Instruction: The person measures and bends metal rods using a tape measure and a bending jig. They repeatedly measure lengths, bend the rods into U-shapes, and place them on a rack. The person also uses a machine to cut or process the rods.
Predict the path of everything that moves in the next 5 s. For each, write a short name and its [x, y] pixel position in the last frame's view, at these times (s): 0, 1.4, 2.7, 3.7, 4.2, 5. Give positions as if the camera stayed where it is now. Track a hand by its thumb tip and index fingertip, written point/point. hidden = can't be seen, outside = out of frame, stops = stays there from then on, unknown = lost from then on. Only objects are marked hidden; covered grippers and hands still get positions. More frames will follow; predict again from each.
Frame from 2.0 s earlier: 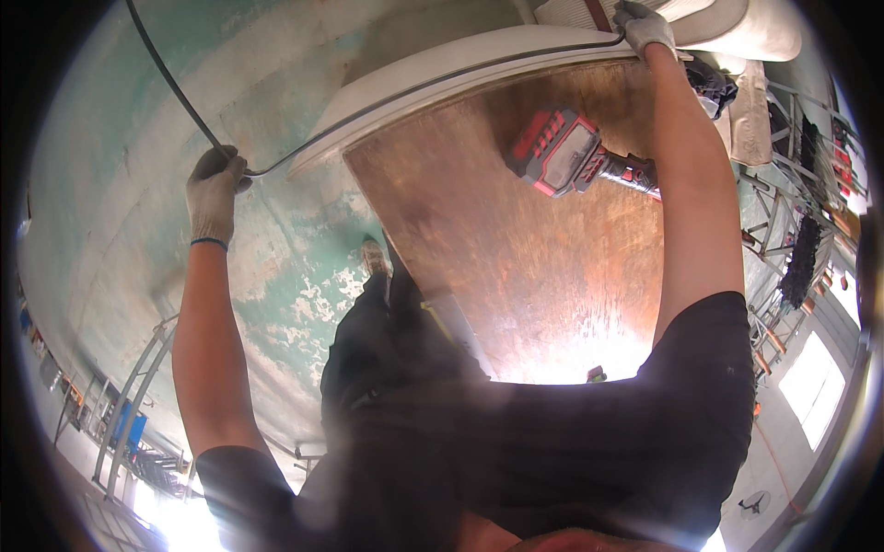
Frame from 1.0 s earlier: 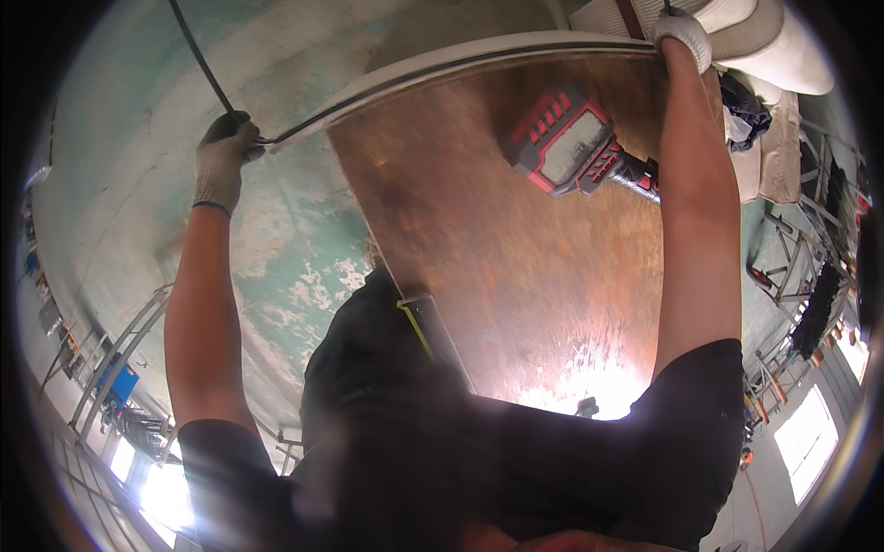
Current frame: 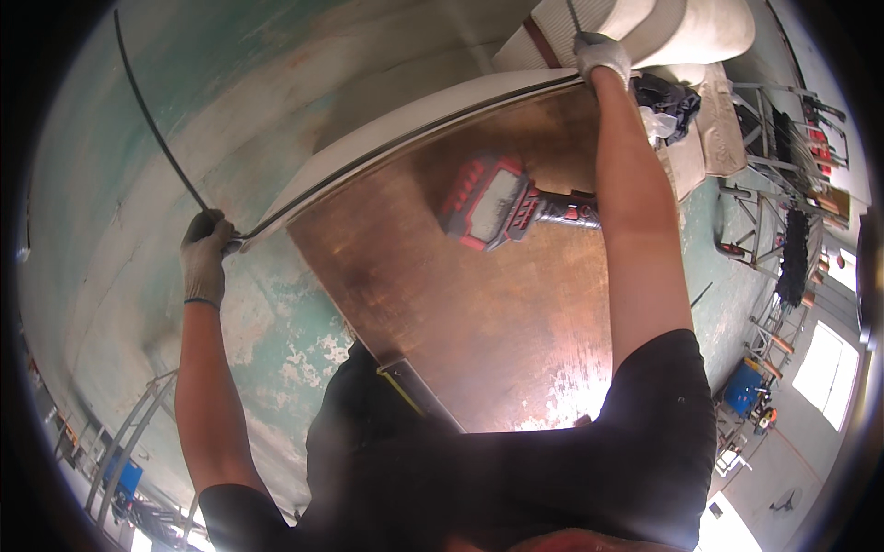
U-shaped bent metal rod: [409, 137] [406, 140] [460, 451] [494, 455] [496, 453] [492, 448]
left hand: [224, 221]/[224, 214] [229, 219]/[229, 212] [388, 357]/[390, 345] [462, 420]/[467, 417] stops
right hand: [573, 38]/[581, 34] [582, 34]/[589, 34] [535, 479]/[538, 475] [521, 475]/[518, 475] [515, 473]/[514, 474] [516, 468]/[514, 468]

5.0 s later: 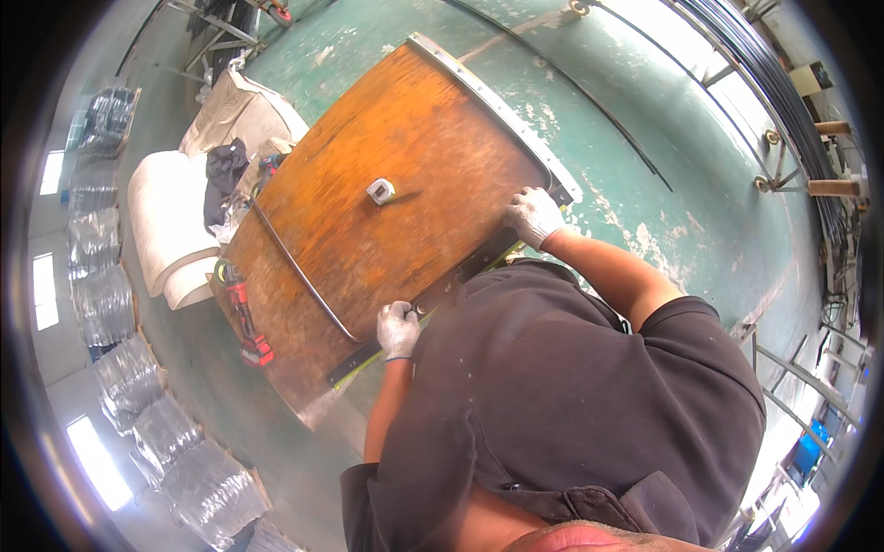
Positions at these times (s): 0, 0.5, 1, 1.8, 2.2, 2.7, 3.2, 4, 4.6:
U-shaped bent metal rod: [457, 270] [451, 273] [456, 272] [384, 129] [439, 240] [455, 260] [449, 270] [455, 264] [461, 264]
left hand: [408, 313]/[406, 310] [406, 312]/[406, 309] [389, 310]/[383, 305] [349, 199]/[356, 190] [411, 269]/[408, 267] [436, 280]/[439, 272] [396, 313]/[394, 312] [399, 314]/[393, 310] [395, 303]/[390, 297]
right hand: [510, 221]/[514, 221] [509, 228]/[512, 223] [491, 243]/[492, 235] [362, 261]/[358, 248] [480, 203]/[483, 193] [483, 237]/[485, 227] [483, 242]/[487, 240] [497, 228]/[501, 227] [495, 222]/[499, 221]

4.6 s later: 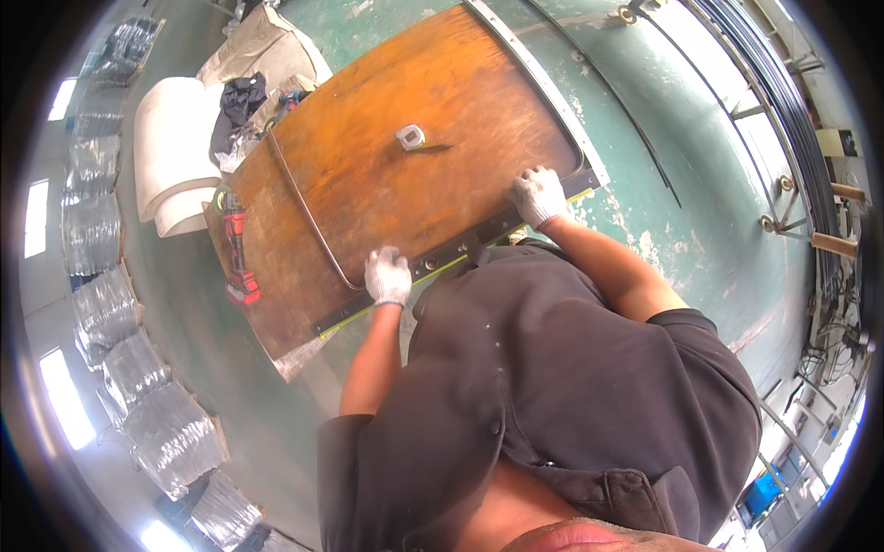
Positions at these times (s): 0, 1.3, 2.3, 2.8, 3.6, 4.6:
silver tape measure: [410, 137] [453, 221] [310, 297] [333, 285] [336, 279] [318, 284]
left hand: [400, 258]/[395, 252] [464, 244]/[458, 192] [321, 293]/[320, 298] [343, 279]/[340, 285] [346, 275]/[342, 280] [331, 279]/[327, 281]
right hand: [517, 192]/[520, 192] [463, 214]/[466, 210] [570, 157]/[570, 162] [487, 222]/[516, 197] [478, 219]/[506, 197] [490, 217]/[522, 192]

